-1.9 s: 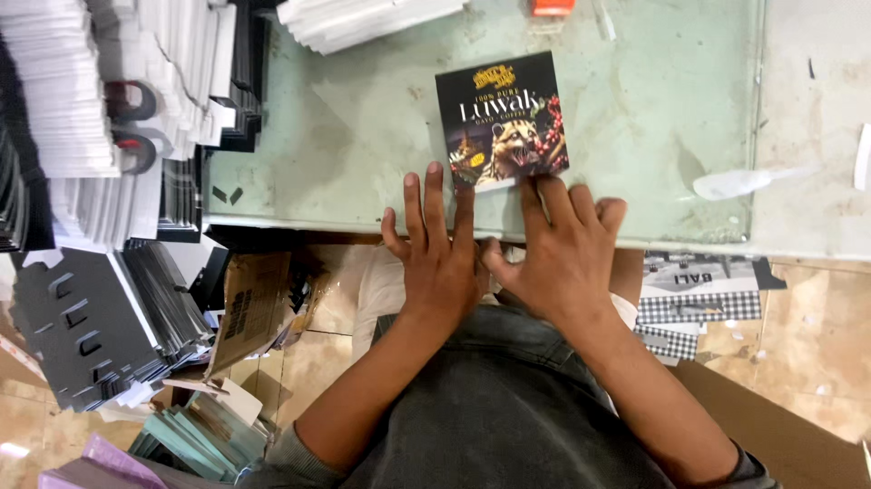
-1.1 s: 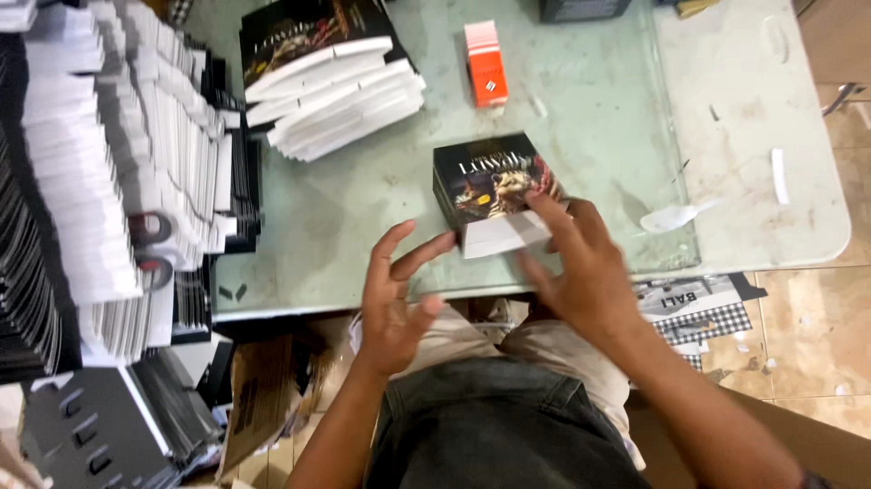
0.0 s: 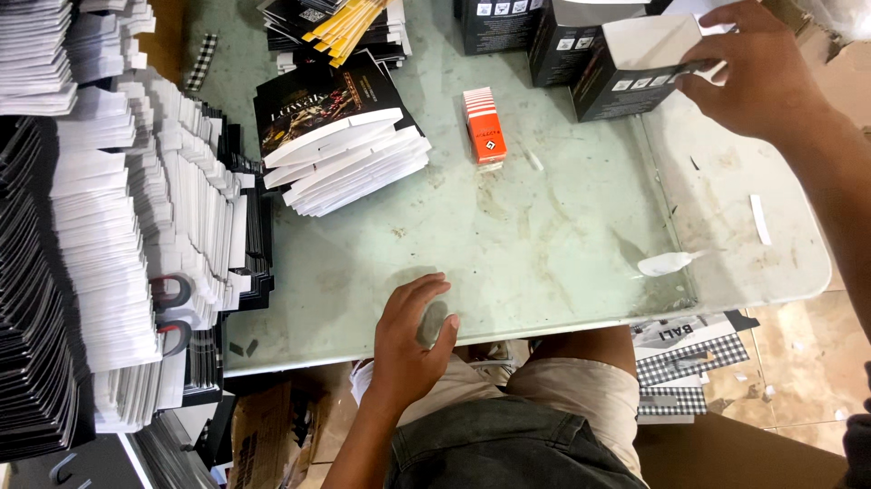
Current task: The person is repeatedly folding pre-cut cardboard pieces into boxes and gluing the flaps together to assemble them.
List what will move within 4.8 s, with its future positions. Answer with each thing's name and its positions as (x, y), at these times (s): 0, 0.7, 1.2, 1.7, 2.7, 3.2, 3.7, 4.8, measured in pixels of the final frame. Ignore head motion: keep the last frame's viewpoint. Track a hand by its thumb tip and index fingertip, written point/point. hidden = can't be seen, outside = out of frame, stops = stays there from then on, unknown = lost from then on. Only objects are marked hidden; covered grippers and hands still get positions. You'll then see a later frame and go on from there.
black Luwak coffee box: (634, 68) (552, 261) (498, 280) (508, 300) (503, 307) (490, 90) outside outside
left hand: (455, 317)/(449, 286) (531, 352)/(458, 257) (493, 329)/(486, 275) (493, 356)/(501, 299) (470, 374)/(399, 281) (419, 299)/(403, 270) stops
right hand: (680, 81)/(683, 64) (608, 306)/(592, 300) (586, 337)/(584, 302) (539, 369)/(579, 304) (548, 339)/(534, 259) unknown

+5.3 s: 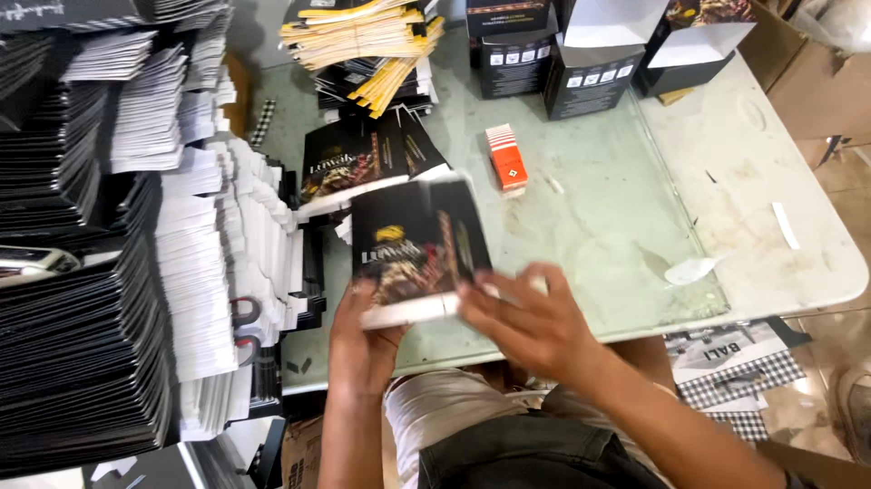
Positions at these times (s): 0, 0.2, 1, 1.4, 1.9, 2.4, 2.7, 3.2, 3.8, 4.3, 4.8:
black Luwak coffee carton blank: (415, 251) (452, 258) (506, 291) (503, 279) (510, 288) (525, 290) (523, 310) (530, 339) (544, 340) (530, 299) (547, 329)
left hand: (365, 286)/(377, 271) (433, 318)/(410, 274) (490, 299)/(439, 266) (481, 316)/(458, 274) (488, 311)/(450, 272) (504, 306)/(447, 255) (519, 330)/(490, 275) (518, 347)/(509, 307) (547, 370)/(508, 345) (557, 372)/(524, 339) (536, 356)/(521, 291)
right hand: (480, 319)/(457, 314) (560, 306)/(572, 251) (713, 381)/(814, 358) (541, 337)/(588, 257) (564, 311)/(564, 337) (569, 303)/(568, 247) (559, 350)/(566, 251) (572, 344)/(574, 313) (569, 314)/(565, 287) (519, 353)/(550, 272) (576, 348)/(550, 312)

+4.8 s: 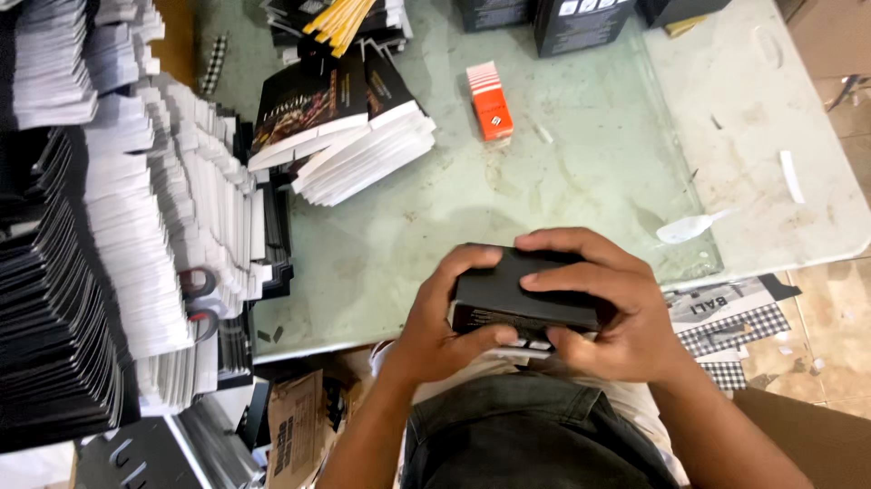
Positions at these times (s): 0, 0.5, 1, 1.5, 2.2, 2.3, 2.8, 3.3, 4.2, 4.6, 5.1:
black Luwak coffee carton blank: (524, 299) (488, 270) (523, 280) (533, 292) (526, 290) (520, 287) (513, 286) (516, 286) (486, 287) (543, 323) (562, 353)
small white glue bottle: (683, 230) (685, 230) (699, 363) (655, 360) (671, 353) (700, 341) (760, 320) (700, 356) (674, 223) (670, 223) (665, 223)
left hand: (510, 330)/(495, 259) (493, 298)/(452, 247) (524, 320)/(472, 259) (525, 336)/(482, 280) (523, 333)/(474, 279) (518, 328)/(467, 277) (514, 325)/(459, 275) (520, 322)/(465, 275) (492, 322)/(440, 269) (530, 364)/(494, 294) (553, 417)/(510, 315)
right hand: (553, 321)/(526, 283) (666, 237)/(677, 253) (685, 385)/(661, 359) (633, 371)/(627, 370) (650, 362)/(638, 361) (681, 352)/(669, 341) (728, 321)/(726, 305) (688, 375)/(689, 333) (675, 235)/(685, 232) (686, 310)/(643, 245) (593, 401)/(566, 349)

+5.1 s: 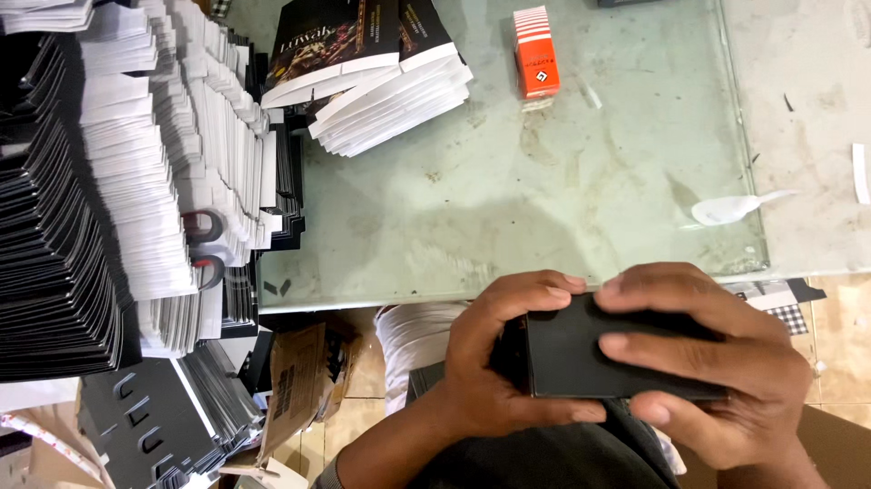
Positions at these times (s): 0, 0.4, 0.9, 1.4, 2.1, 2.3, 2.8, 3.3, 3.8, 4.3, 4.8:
black Luwak coffee carton blank: (612, 348) (620, 361) (625, 365) (613, 364) (603, 361) (600, 356) (589, 352) (586, 345) (561, 317) (508, 259) (495, 234)
left hand: (596, 416)/(557, 300) (614, 435)/(579, 316) (604, 438)/(538, 284) (598, 439)/(561, 334) (592, 436)/(565, 361) (583, 425)/(561, 357) (569, 413)/(538, 346) (558, 405)/(529, 347) (564, 364)/(524, 313) (421, 262)/(420, 243) (458, 255)/(473, 197)
right hand: (643, 404)/(613, 342) (658, 426)/(632, 376) (677, 427)/(638, 375) (656, 430)/(625, 389) (644, 422)/(612, 393) (636, 420)/(606, 390) (605, 424)/(583, 378) (623, 423)/(629, 402) (569, 355)/(528, 340) (555, 322)/(601, 200) (723, 226)/(808, 188)

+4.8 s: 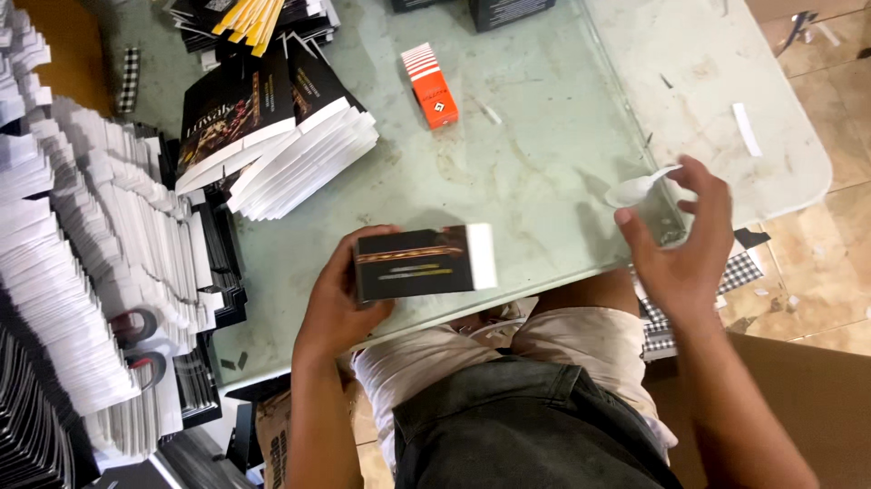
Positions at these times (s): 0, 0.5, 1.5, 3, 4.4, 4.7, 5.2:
black Luwak coffee carton blank: (422, 262) (413, 276) (409, 284) (408, 270) (407, 263) (412, 252) (416, 254)
small white glue bottle: (630, 192) (608, 283) (525, 306) (612, 203) stops
left hand: (392, 290)/(391, 232) (399, 289)/(385, 232) (397, 298)/(382, 237) (390, 291)/(375, 225) (384, 288)/(373, 222) (383, 288)/(378, 222) (377, 289)/(380, 217)
right hand: (623, 207)/(681, 158) (619, 286)/(602, 272) (514, 305)/(517, 302) (485, 299)/(485, 280) (476, 312)/(483, 265) (467, 307)/(474, 248) (475, 321)/(478, 271)

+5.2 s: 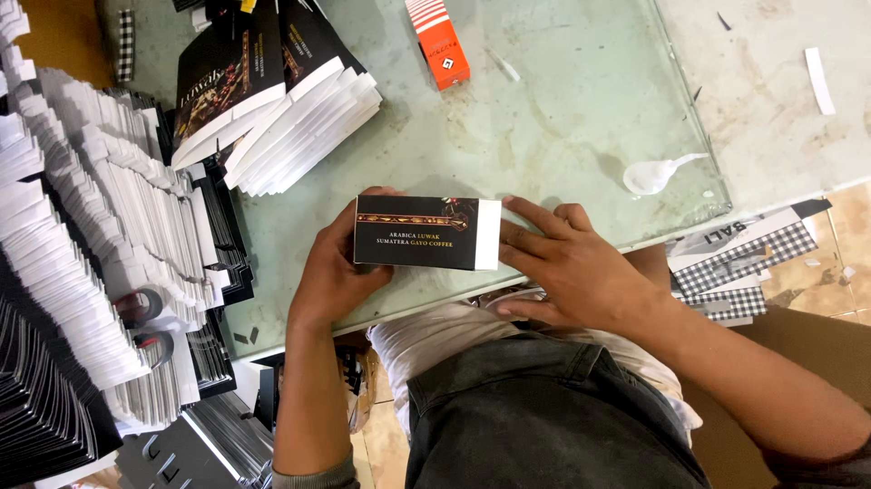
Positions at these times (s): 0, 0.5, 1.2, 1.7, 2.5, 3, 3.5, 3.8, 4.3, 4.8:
black Luwak coffee carton blank: (426, 232) (419, 225) (412, 227) (415, 228) (410, 231) (421, 240) (413, 256) (414, 258) (417, 267) (417, 266)
small white glue bottle: (649, 177) (649, 177) (649, 177) (649, 177) (649, 177) (649, 177) (649, 177) (631, 241) (553, 265) (545, 285)
left hand: (385, 269)/(386, 193) (381, 252)/(395, 174) (385, 253)/(399, 179) (388, 252)/(401, 177) (392, 250)/(389, 179) (334, 311)/(337, 174) (402, 272)/(378, 212) (401, 271)/(376, 209) (403, 277)/(385, 215) (404, 279)/(384, 215)
right hand: (489, 304)/(492, 252) (524, 324)/(487, 256) (496, 306)/(471, 254) (484, 296)/(471, 253) (519, 298)/(524, 260) (476, 318)/(479, 275) (628, 199)/(663, 171) (626, 252)/(614, 242) (541, 266)/(550, 262) (529, 281)/(541, 282)

